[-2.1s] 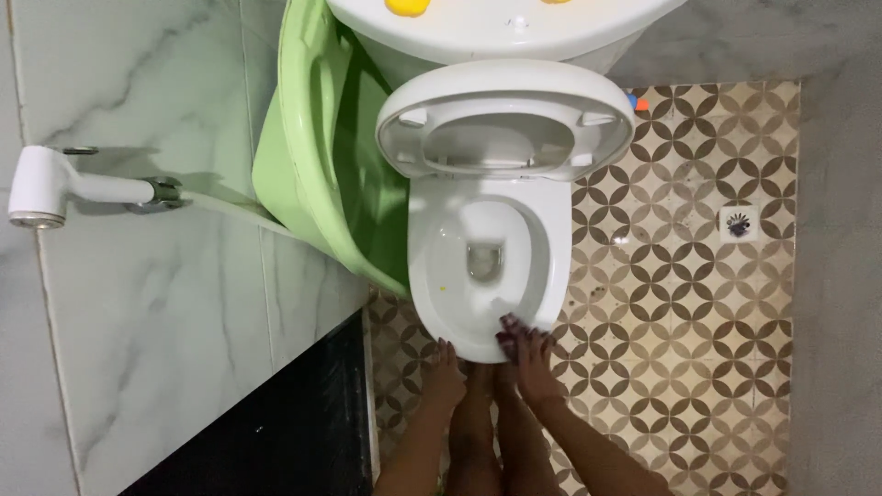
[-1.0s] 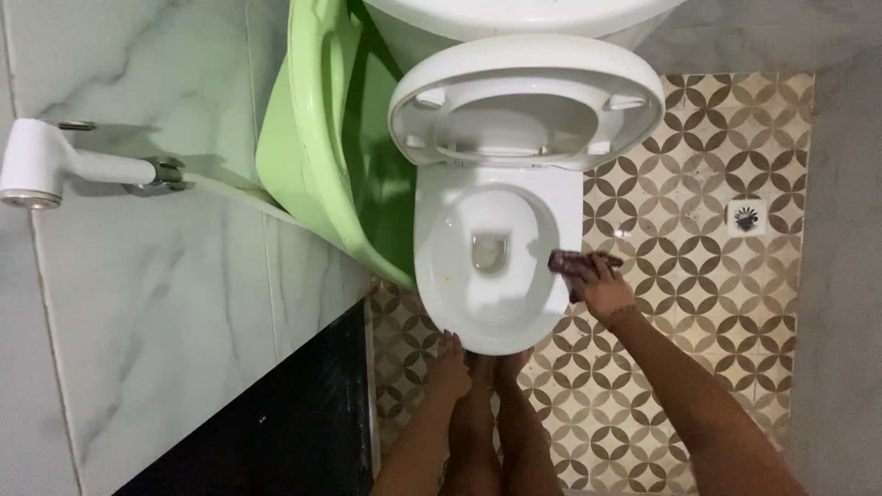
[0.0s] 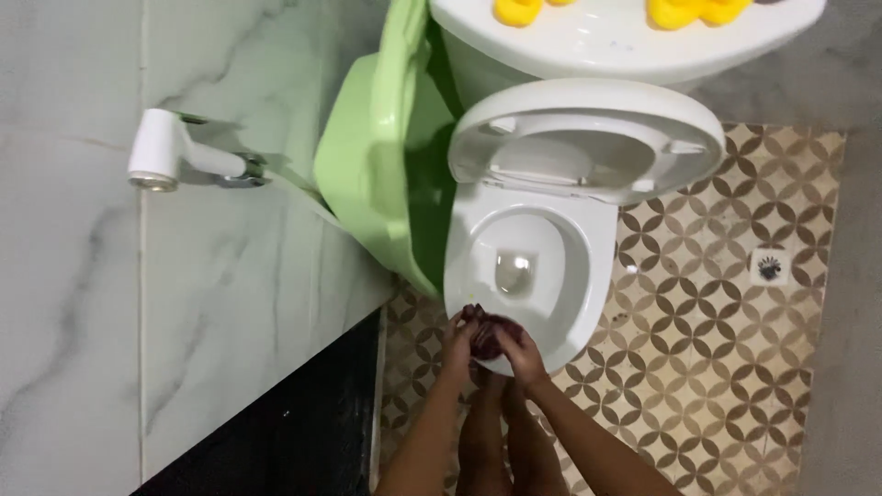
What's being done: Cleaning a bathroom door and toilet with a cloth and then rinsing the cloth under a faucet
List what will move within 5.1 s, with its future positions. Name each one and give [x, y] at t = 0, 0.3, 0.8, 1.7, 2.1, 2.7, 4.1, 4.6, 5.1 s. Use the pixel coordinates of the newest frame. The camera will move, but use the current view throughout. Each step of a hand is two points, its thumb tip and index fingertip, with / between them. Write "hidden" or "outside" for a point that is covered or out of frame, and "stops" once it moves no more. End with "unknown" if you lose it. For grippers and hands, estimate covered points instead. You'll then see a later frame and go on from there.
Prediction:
maroon checked cloth: [487, 335] [484, 287] [452, 250] [461, 329] [520, 357] [524, 357] [508, 360] [576, 307] [496, 393]
left hand: [479, 317]/[465, 310] [465, 291]/[461, 288] [475, 357]/[460, 325] [468, 365]/[443, 338] [465, 378]/[464, 337] [474, 392]/[479, 351] [478, 380]/[473, 347] stops
right hand: [494, 333]/[502, 321] [488, 281]/[495, 269] [467, 260]/[457, 243] [473, 362]/[467, 354] [541, 383]/[527, 374] [544, 384]/[521, 371] [515, 393]/[505, 371] [590, 340]/[583, 328] [506, 415]/[497, 402]

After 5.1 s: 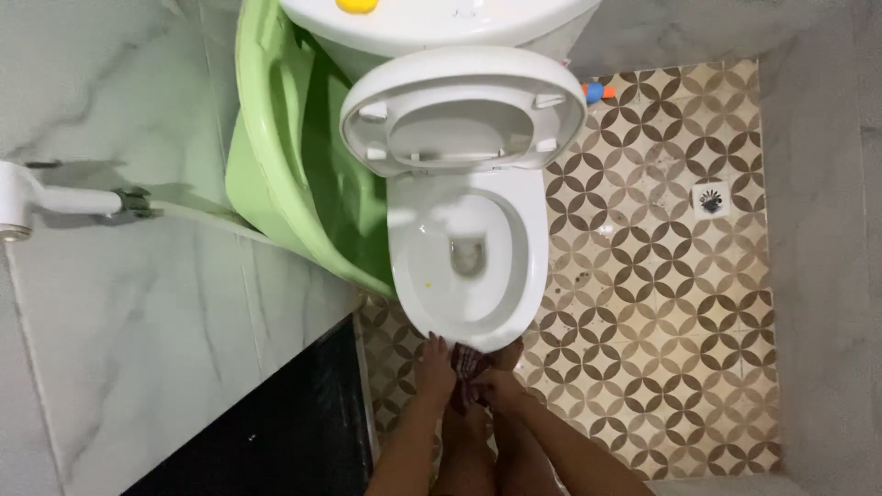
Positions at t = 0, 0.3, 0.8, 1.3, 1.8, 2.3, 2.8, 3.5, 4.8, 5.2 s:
maroon checked cloth: [469, 369] [513, 364] [536, 286] [470, 379] [498, 378] [499, 375] [523, 385] [642, 264] outside outside
left hand: [450, 362]/[440, 334] [454, 361]/[449, 334] [461, 364]/[455, 335] [454, 369]/[443, 346] [484, 351]/[465, 359] [479, 348]/[482, 357] [494, 383]/[497, 390] [657, 261]/[650, 259] outside outside
right hand: [481, 388]/[471, 377] [520, 350]/[517, 343] [531, 301]/[527, 301] [477, 392]/[469, 386] [501, 375]/[500, 370] [502, 370]/[504, 369] [520, 372]/[522, 366] [634, 294]/[623, 277] outside outside

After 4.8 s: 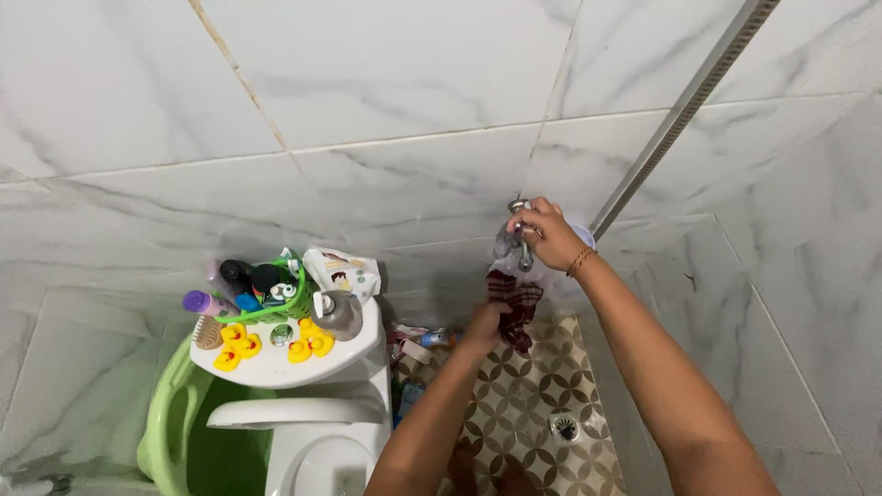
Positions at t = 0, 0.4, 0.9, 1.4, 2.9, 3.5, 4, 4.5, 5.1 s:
maroon checked cloth: [514, 303] [507, 315] [504, 324] [502, 334] [501, 339] [502, 340] [502, 342] [502, 328] [497, 317]
left hand: [519, 300]/[513, 291] [492, 297]/[502, 296] [471, 319]/[462, 315] [489, 312]/[488, 315] [487, 327]/[496, 336] [497, 314]/[492, 331] [527, 366]/[510, 348] [517, 350]/[510, 342] [510, 332]/[504, 337]
right hand: [521, 232]/[510, 225] [531, 301]/[549, 295] [534, 307]/[540, 307] [502, 303]/[500, 311] [514, 317]/[524, 323] [486, 315]/[495, 319] [478, 311]/[500, 321] [487, 300]/[511, 305] [482, 285]/[492, 289]

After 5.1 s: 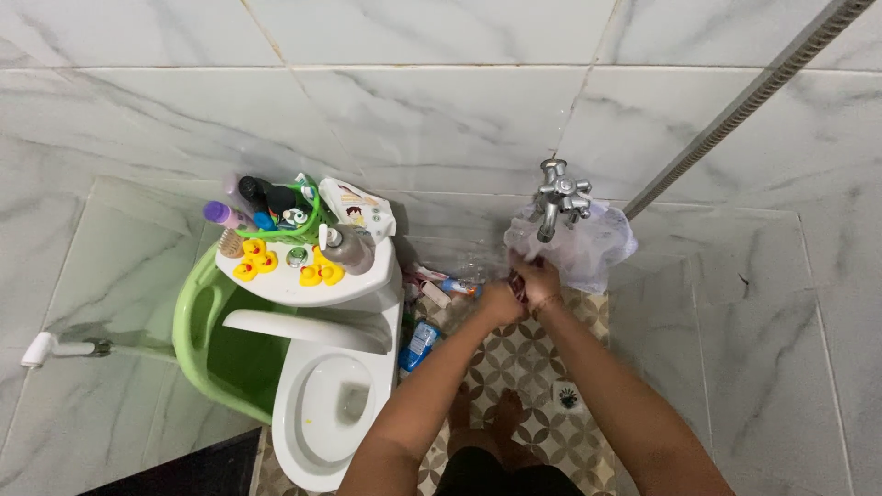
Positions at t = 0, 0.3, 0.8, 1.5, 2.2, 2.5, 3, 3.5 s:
maroon checked cloth: [517, 287] [526, 279] [519, 278] [519, 272] [503, 289] [510, 273] [571, 141] [564, 173]
left hand: [527, 305]/[519, 308] [531, 295]/[520, 306] [534, 308]/[514, 283] [526, 280]/[516, 273] [502, 307]/[493, 247] [500, 297]/[497, 264] [510, 172]/[510, 147] [511, 213]/[521, 196]
right hand: [507, 251]/[518, 256] [529, 249]/[529, 260] [545, 251]/[556, 243] [539, 208]/[566, 175] [492, 296]/[501, 249] [513, 261]/[531, 243] [596, 151]/[621, 138] [589, 188]/[598, 170]

